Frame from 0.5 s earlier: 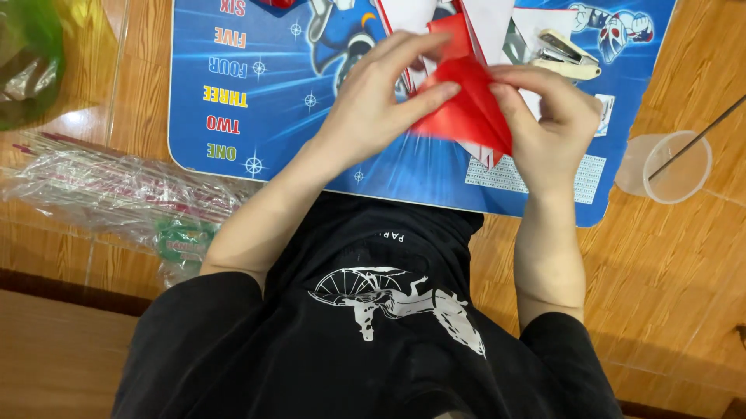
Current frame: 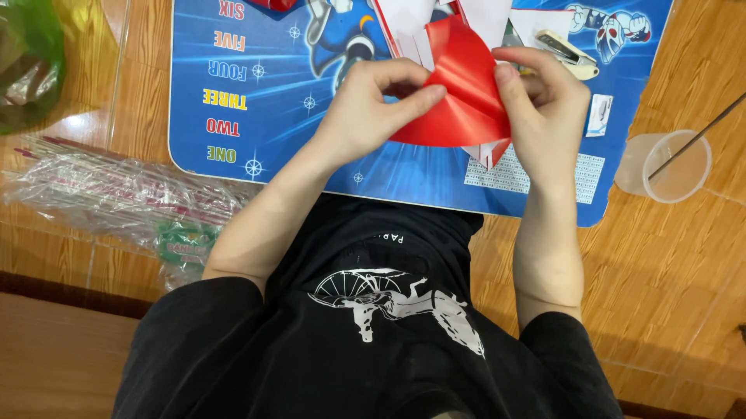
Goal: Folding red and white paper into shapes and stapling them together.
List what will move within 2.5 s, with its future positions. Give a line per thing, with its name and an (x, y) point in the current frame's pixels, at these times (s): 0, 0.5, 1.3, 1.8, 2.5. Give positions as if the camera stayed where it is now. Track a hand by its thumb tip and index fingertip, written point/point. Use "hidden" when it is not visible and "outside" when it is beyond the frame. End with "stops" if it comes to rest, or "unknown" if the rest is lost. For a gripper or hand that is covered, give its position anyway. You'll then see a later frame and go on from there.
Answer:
red paper sheet: (459, 91) (460, 68) (461, 78) (463, 72) (459, 68)
left hand: (439, 98)/(436, 96) (415, 58)/(424, 82) (409, 75)/(431, 81) (417, 84)/(411, 72) (435, 102)/(436, 82)
right hand: (501, 74)/(500, 60) (516, 82)/(545, 36) (547, 84)/(512, 74) (529, 76)/(521, 64) (543, 82)/(553, 63)

